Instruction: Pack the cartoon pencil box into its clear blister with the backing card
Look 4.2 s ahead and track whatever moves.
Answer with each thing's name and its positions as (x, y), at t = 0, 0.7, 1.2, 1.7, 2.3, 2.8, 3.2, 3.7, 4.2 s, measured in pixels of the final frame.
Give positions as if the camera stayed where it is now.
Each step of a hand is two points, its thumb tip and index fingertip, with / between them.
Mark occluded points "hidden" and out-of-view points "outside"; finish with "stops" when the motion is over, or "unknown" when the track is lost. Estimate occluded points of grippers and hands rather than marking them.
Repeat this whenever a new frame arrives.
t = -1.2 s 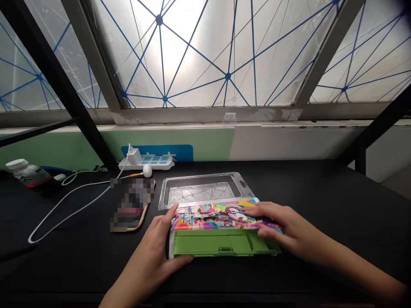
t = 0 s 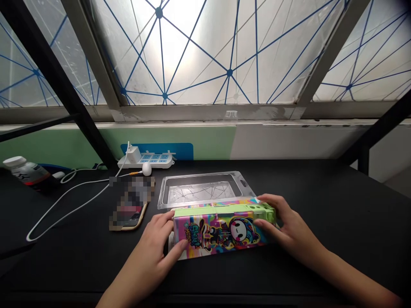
green cartoon pencil box: (222, 228) (217, 227) (217, 228) (214, 227) (220, 225) (220, 223) (223, 218) (207, 180) (206, 188)
left hand: (184, 239)/(185, 229) (182, 236)/(187, 216) (185, 249)/(186, 214) (175, 230)/(180, 213) (173, 244)/(179, 215) (181, 248)/(168, 203) (181, 238)/(174, 203) (188, 190)/(179, 167) (187, 195)/(179, 178)
right hand: (257, 217)/(256, 201) (211, 224)/(210, 213) (212, 212)/(213, 213) (226, 256)/(222, 249) (273, 248)/(254, 214) (261, 234)/(256, 204) (266, 227)/(262, 202) (233, 188)/(234, 173) (234, 194)/(230, 185)

